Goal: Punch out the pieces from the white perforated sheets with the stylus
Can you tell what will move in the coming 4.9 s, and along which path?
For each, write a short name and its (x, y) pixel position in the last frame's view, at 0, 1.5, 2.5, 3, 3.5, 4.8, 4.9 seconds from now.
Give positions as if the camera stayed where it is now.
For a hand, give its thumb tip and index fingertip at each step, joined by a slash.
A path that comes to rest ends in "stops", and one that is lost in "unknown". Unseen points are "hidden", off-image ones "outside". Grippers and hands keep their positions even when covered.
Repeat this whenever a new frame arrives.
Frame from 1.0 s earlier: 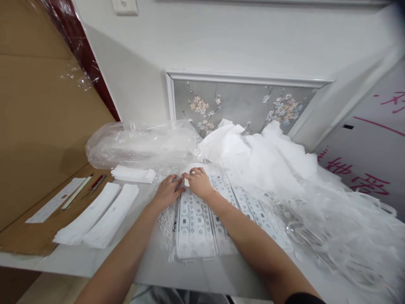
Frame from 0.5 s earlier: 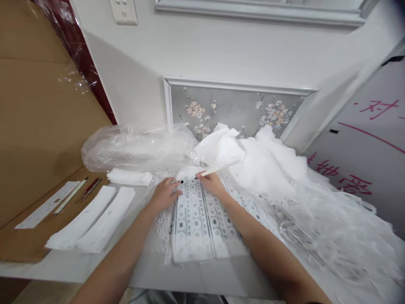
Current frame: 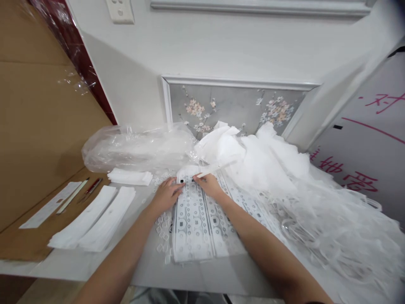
white stylus: (214, 170) (221, 173) (227, 171) (235, 170) hidden (256, 168) (248, 171)
left hand: (180, 190)/(185, 183) (180, 190)/(185, 184) (187, 193)/(185, 185) (185, 192)/(184, 184) (184, 193)/(189, 188) (187, 192)/(191, 191) (199, 189)/(202, 187)
right hand: (195, 177)/(194, 180) (209, 178)/(206, 179) (215, 173)/(212, 174) (223, 172)/(221, 173) unknown

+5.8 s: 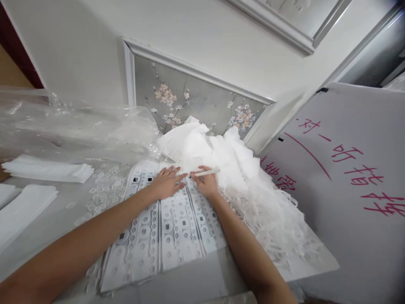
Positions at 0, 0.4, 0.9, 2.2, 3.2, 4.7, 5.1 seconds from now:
white stylus: (205, 173) (205, 173) (204, 173) (194, 182) (213, 173) (204, 180) (205, 184)
left hand: (185, 184)/(187, 173) (185, 184)/(186, 173) (185, 184)/(186, 173) (184, 184)/(185, 173) (190, 192)/(188, 187) (190, 194)/(185, 189) (189, 194)/(186, 189)
right hand: (193, 174)/(192, 172) (192, 175)/(191, 174) (192, 176)/(190, 175) (192, 181)/(186, 179) (201, 174)/(200, 173) (197, 179)/(194, 178) (198, 178)/(193, 175)

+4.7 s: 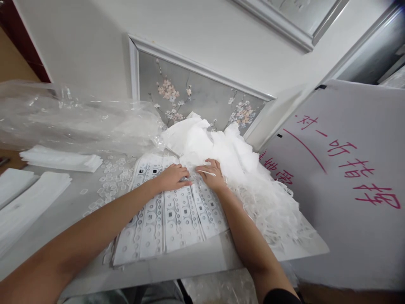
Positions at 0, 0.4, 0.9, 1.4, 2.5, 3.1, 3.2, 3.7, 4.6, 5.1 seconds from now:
white stylus: (206, 172) (206, 176) (232, 169) (203, 172) (175, 178) (168, 202) (169, 201) (185, 178) (190, 176) (190, 176)
left hand: (193, 184)/(189, 180) (192, 184)/(189, 180) (191, 176)/(191, 173) (153, 162)/(154, 158) (145, 177)/(151, 177) (157, 196)/(160, 175) (158, 198)/(160, 174) (156, 195)/(161, 180) (157, 187)/(158, 190) (159, 187)/(159, 190)
right hand: (199, 171)/(196, 171) (201, 170)/(196, 168) (222, 158)/(220, 153) (185, 171)/(182, 169) (160, 182)/(156, 185) (160, 191)/(153, 191) (160, 190)/(154, 190) (173, 179)/(169, 180) (175, 182)/(172, 185) (175, 182)/(173, 185)

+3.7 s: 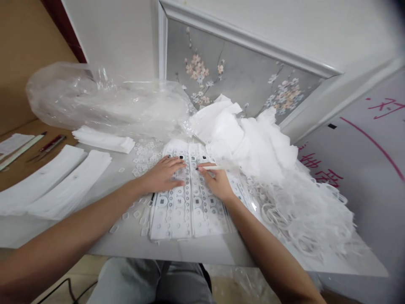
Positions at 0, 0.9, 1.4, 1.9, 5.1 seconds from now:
white stylus: (214, 168) (219, 166) (219, 166) (221, 164) (234, 163)
left hand: (184, 182)/(187, 166) (185, 173)/(185, 176) (186, 173)/(186, 176) (185, 173)/(180, 178) (226, 205)/(222, 206)
right hand: (201, 167)/(197, 168) (203, 170)/(200, 172) (203, 170)/(200, 173) (203, 170)/(200, 172) (219, 165)/(214, 169)

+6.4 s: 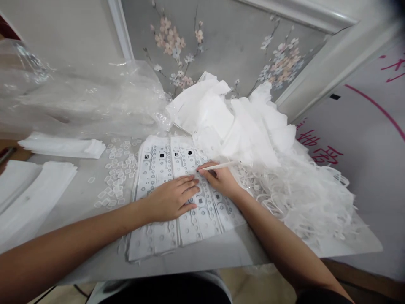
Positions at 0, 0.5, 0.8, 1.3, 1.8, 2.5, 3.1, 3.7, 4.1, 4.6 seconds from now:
white stylus: (218, 166) (212, 188) (215, 173) (208, 166) (203, 168) (197, 193) (224, 164) stops
left hand: (196, 207)/(201, 189) (197, 207)/(201, 190) (196, 208)/(202, 192) (195, 206)/(195, 189) (194, 206)/(193, 189) (194, 206)/(190, 192) (188, 196)/(192, 188) (181, 174)/(182, 177) (183, 174)/(183, 178) (184, 172)/(180, 177)
right hand: (201, 170)/(198, 171) (200, 178)/(195, 177) (206, 167)/(201, 166) (188, 168)/(184, 169) (186, 171)/(182, 173) (183, 181)/(181, 180) (203, 164)/(199, 164) (206, 165)/(202, 168) stops

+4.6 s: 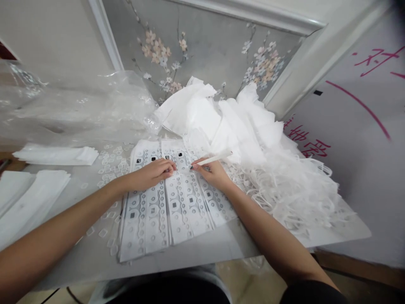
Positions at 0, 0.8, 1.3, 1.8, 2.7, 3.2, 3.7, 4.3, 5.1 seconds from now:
white stylus: (211, 160) (219, 156) (219, 153) (223, 153) (224, 160) (222, 161) (215, 183) (226, 167) (234, 158)
left hand: (173, 172)/(171, 178) (192, 171)/(189, 176) (190, 169)/(186, 173) (188, 170)/(183, 174) (197, 176)/(200, 176) stops
right hand: (194, 165)/(192, 168) (201, 158)/(197, 162) (202, 156)/(198, 161) (206, 160)/(204, 166) (207, 165)/(204, 166) (205, 167)/(202, 167) (205, 176)/(199, 172) (212, 164)/(207, 163) (218, 163)/(215, 166)

